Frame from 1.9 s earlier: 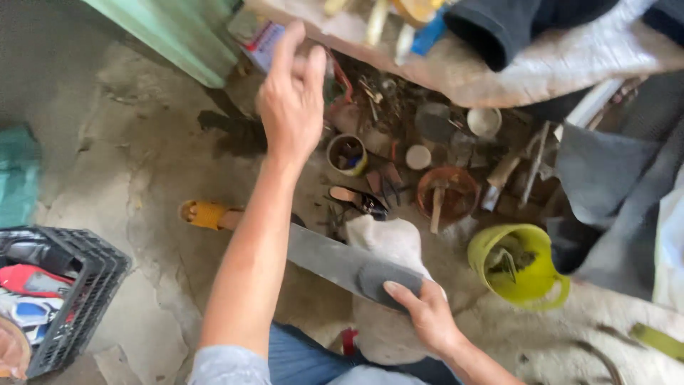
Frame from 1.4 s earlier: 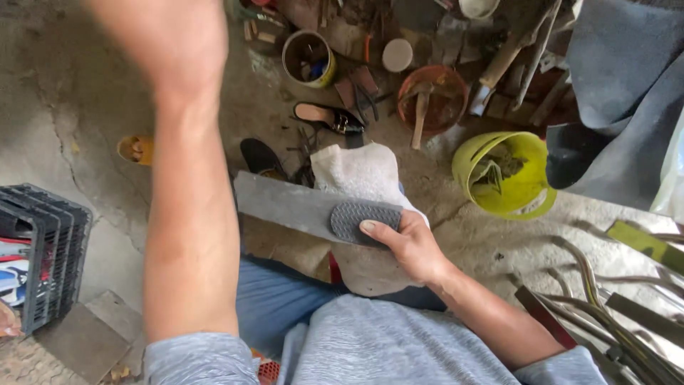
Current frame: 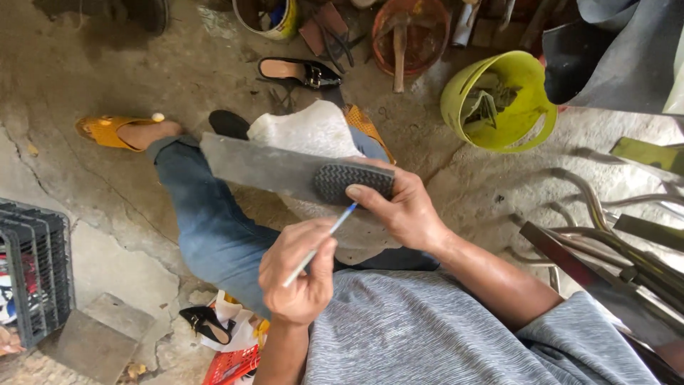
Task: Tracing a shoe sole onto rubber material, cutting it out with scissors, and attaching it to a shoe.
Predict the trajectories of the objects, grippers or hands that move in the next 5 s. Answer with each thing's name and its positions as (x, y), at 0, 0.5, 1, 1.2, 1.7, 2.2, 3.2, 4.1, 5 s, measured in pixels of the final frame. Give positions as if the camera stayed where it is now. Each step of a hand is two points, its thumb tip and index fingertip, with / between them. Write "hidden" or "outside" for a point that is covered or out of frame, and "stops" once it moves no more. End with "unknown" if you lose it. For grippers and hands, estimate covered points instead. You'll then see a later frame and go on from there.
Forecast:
thin blue-tipped marking pen: (321, 244) (355, 205) (355, 208) (357, 207) (353, 207) (314, 193) (296, 202) (355, 242) (300, 191)
left hand: (328, 243)/(323, 233) (372, 199)/(369, 190) (370, 200)/(370, 193) (370, 200)/(370, 192) (364, 200)/(367, 191) (324, 188)/(325, 179) (304, 195)/(302, 190) (360, 233)/(360, 228) (311, 185)/(310, 173)
right hand: (351, 189)/(343, 165) (347, 188)/(343, 157) (345, 188)/(342, 157) (344, 188)/(342, 157) (346, 188)/(344, 156) (345, 186)/(342, 157) (352, 180)/(350, 155) (358, 181)/(356, 162) (358, 176)/(356, 162)

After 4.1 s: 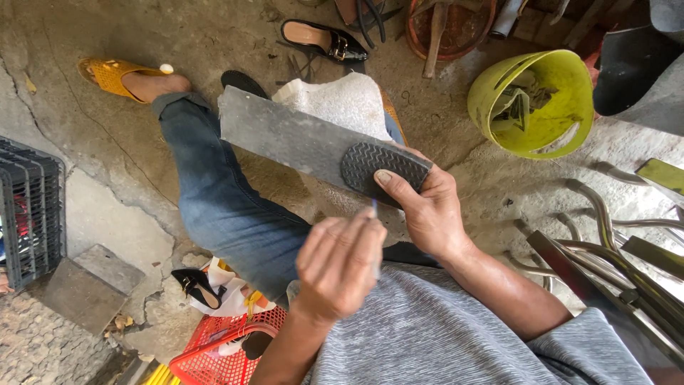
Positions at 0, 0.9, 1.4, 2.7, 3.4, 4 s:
thin blue-tipped marking pen: (375, 237) (324, 176) (321, 187) (379, 236) (377, 233) (328, 197)
left hand: (381, 229)/(382, 224) (337, 171)/(338, 158) (332, 181)/(337, 170) (386, 233)/(391, 224) (386, 225)/(389, 217) (336, 192)/(337, 187)

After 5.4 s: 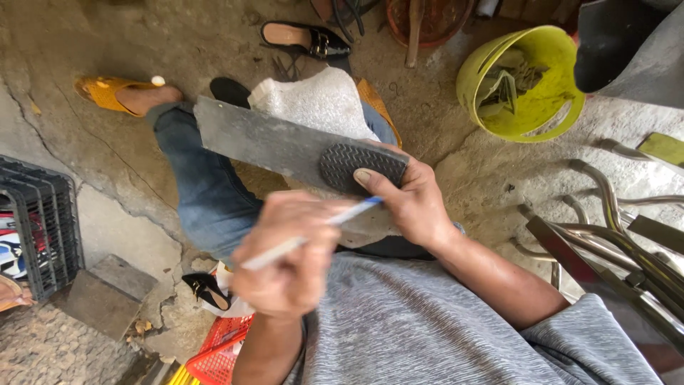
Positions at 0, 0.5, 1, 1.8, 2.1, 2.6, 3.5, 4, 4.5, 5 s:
long grey rubber strip: (297, 150) (312, 173) (315, 166) (307, 178) (293, 172) (257, 212) (163, 276) (296, 101) (385, 73) (407, 59)
dark treaded heel sole: (362, 170) (366, 172) (367, 172) (382, 175) (372, 170) (359, 176) (408, 182) stops
thin blue-tipped marking pen: (312, 232) (214, 197) hidden hidden hidden hidden hidden hidden hidden hidden
black-handled scissors: (282, 70) (282, 70) (282, 70) (282, 70) (282, 70) (282, 70) (282, 70) (282, 70) (320, 107) (309, 106)
left hand: (329, 236)/(337, 226) (219, 204)/(219, 190) unknown
right hand: (358, 171)/(356, 152) (368, 181)/(364, 177) (371, 175)/(369, 173) (373, 199)/(388, 139) (355, 216)/(357, 159) (332, 232)/(329, 191) (277, 286)/(268, 253) (273, 139)/(287, 107) (363, 97)/(363, 125) (379, 91)/(385, 111)

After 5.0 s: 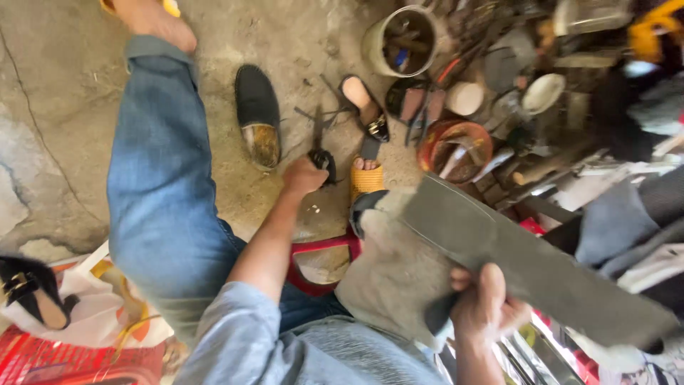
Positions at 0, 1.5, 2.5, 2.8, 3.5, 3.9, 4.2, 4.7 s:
long grey rubber strip: (529, 267) (387, 252) (391, 268) (394, 265) (395, 271) (389, 280) (390, 283) (386, 276)
black-handled scissors: (320, 153) (324, 376) (335, 363) (336, 358) (339, 372) (337, 369) (337, 370) (337, 361)
left hand: (323, 175)/(314, 175) outside/(332, 354) outside/(335, 351) outside/(339, 357) outside/(340, 368) outside/(340, 366) outside/(340, 382) outside/(344, 375)
right hand: (492, 267)/(476, 273) (365, 362)/(363, 357) (358, 362)/(358, 367) (361, 355)/(363, 353) (360, 346)/(377, 336) (358, 355)/(379, 342) (357, 362)/(375, 343) (356, 351)/(364, 334)

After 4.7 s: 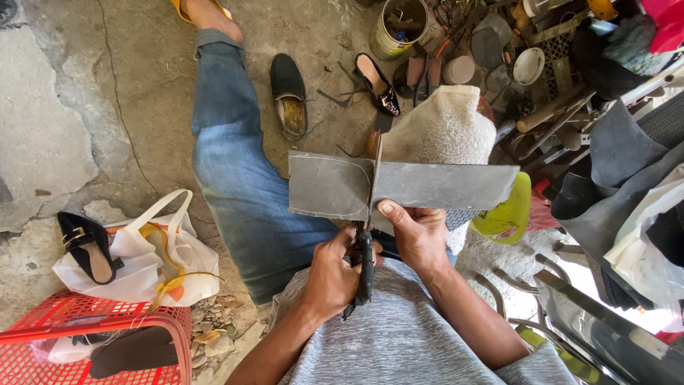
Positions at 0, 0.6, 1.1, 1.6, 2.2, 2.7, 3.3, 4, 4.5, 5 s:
long grey rubber strip: (406, 185) (391, 176) (510, 134) (486, 97) stops
black-handled scissors: (367, 227) (336, 209) (217, 204) (204, 208) (189, 174) (157, 159) (182, 163) (230, 186) (214, 188) (164, 163)
small grey rubber piece with traced outline: hidden (277, 147) (277, 147) (277, 147) (277, 147) (280, 151) (289, 162) (305, 181) (293, 121) (295, 117)
left hand: (375, 258)/(374, 241) (362, 228)/(365, 233) (241, 191)/(228, 185) (207, 202)/(203, 196) (215, 163)/(186, 160) (197, 154)/(167, 155) (204, 153)/(176, 154) (256, 194)/(241, 185) (235, 203)/(197, 187) (195, 152)/(159, 151)
right hand: (383, 206)/(390, 192) (377, 198)/(374, 204) (509, 153)/(503, 150) (516, 136)/(515, 129) (286, 151)/(290, 143) (284, 172)/(269, 157) (297, 182)/(284, 175) (302, 193)/(310, 186) (320, 179)/(325, 180) (315, 141)/(317, 145)

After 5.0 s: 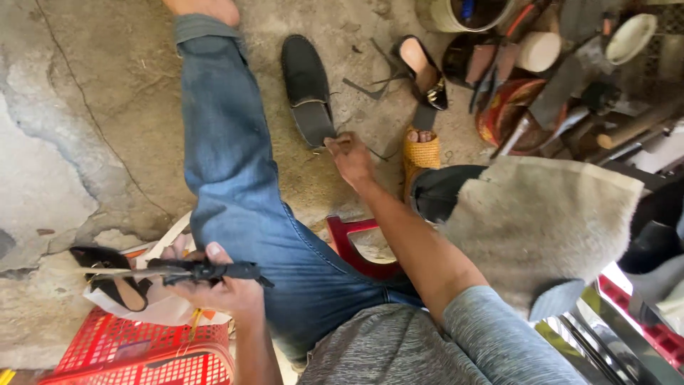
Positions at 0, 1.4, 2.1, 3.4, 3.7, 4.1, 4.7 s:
black-handled scissors: (176, 271) (342, 357) (422, 382) (418, 354) (421, 348) (420, 349) (426, 353)
small grey rubber piece with traced outline: (315, 124) outside outside outside outside outside outside
left hand: (210, 244)/(167, 251) (390, 371)/(364, 338) outside/(424, 373) (414, 376)/(414, 354) (414, 374)/(416, 354) (417, 373)/(417, 347) (420, 376)/(420, 346)
right hand: (338, 139)/(341, 142) (423, 364)/(427, 349) outside/(523, 344) (492, 380)/(515, 363) (508, 358)/(529, 342) (488, 362)/(510, 352) (482, 361)/(500, 350)

